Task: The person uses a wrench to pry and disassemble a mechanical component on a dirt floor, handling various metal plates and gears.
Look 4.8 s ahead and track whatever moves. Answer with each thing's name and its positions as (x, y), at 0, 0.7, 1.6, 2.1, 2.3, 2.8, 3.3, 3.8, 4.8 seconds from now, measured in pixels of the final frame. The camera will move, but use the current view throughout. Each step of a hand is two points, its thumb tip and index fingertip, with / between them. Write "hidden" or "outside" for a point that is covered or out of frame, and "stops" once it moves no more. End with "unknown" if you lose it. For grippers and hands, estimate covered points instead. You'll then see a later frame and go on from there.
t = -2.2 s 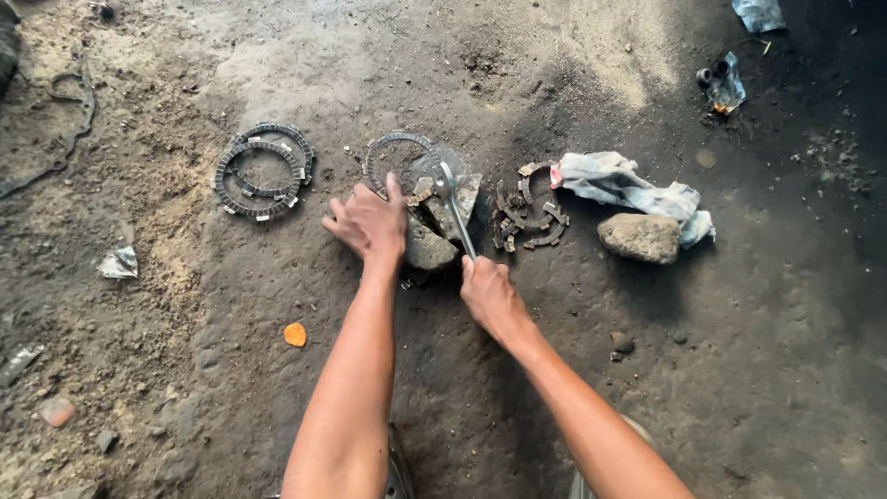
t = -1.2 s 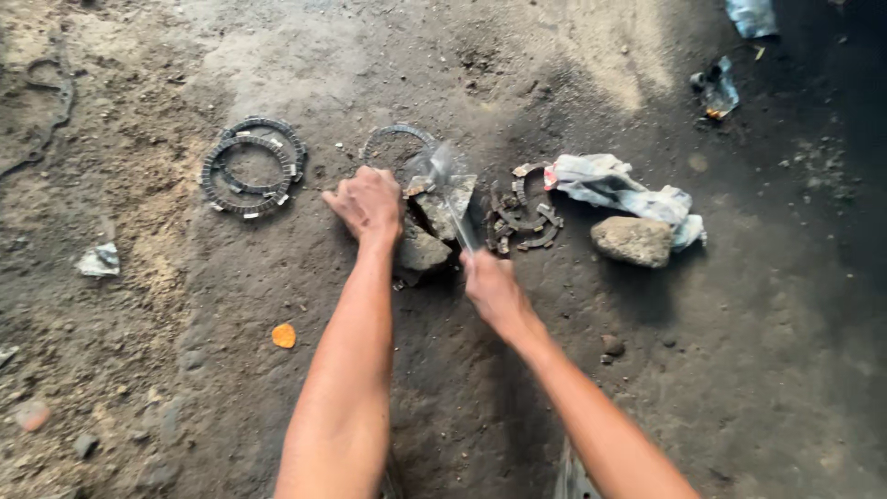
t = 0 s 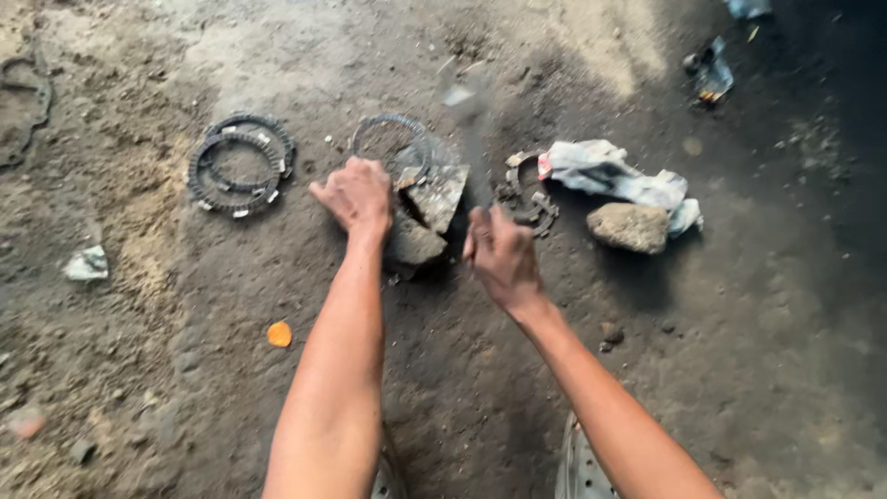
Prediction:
silver open-end wrench: (475, 159) (498, 171) (459, 174) (451, 204) (500, 156) (448, 207) (489, 167) (460, 202) (435, 195)
right hand: (465, 231)/(464, 252) (476, 233)/(472, 253) (458, 239)/(458, 252) (475, 234)/(478, 247) (486, 226)/(487, 243) (454, 242)/(467, 258) (477, 237)/(479, 254) (473, 245)/(487, 258) (460, 237)/(478, 249)

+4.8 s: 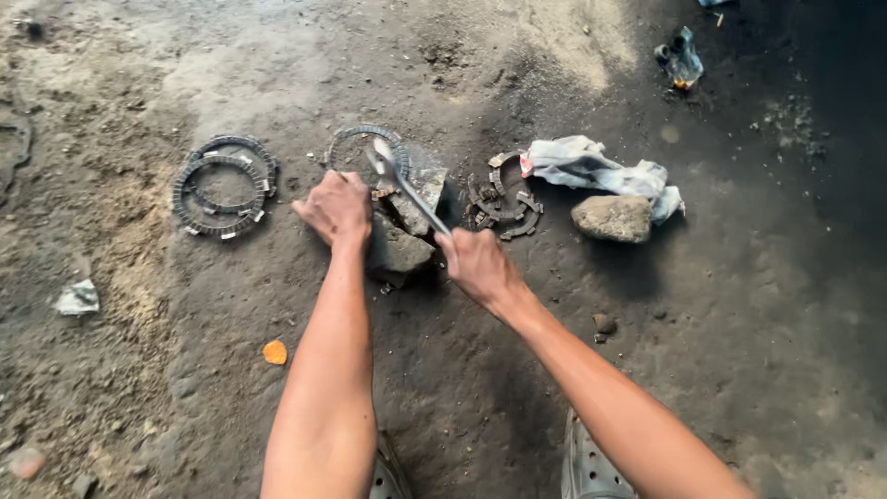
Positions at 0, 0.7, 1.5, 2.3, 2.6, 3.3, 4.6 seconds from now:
silver open-end wrench: (413, 197) (420, 184) (461, 168) (427, 200) stops
right hand: (441, 236)/(461, 247) (441, 230)/(458, 247) (456, 224)/(460, 240) (450, 235)/(460, 245) (453, 235)/(462, 248) (443, 237)/(455, 255) (454, 232)/(458, 245)

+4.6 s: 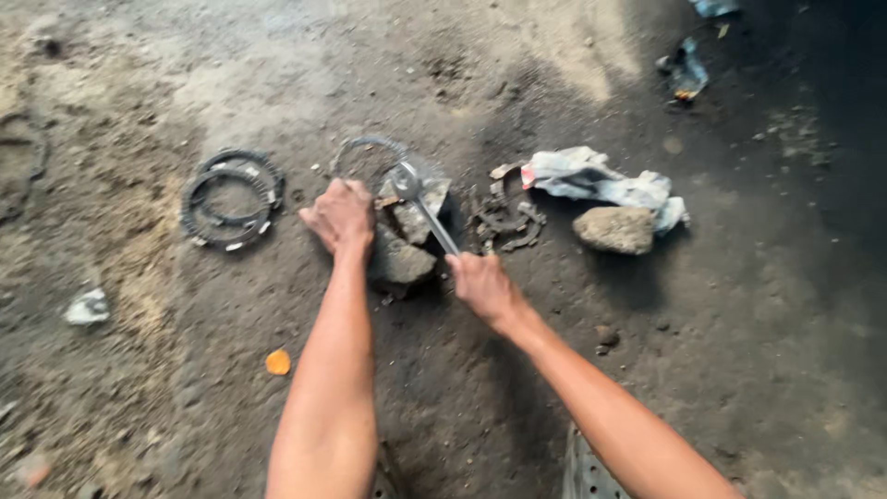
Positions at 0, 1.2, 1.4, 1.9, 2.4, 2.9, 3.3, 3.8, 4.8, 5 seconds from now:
silver open-end wrench: (428, 218) (458, 189) (428, 178) (422, 217) (435, 197) (430, 219) (430, 209) (453, 199) (433, 213) (463, 178)
right hand: (453, 243)/(457, 257) (467, 240)/(469, 257) (451, 244)/(462, 257) (446, 248)/(450, 249) (454, 261)/(464, 275) (457, 246)/(460, 250) (445, 260)/(452, 266) (461, 248)/(458, 263) (453, 241)/(459, 262) (455, 242)/(461, 265)

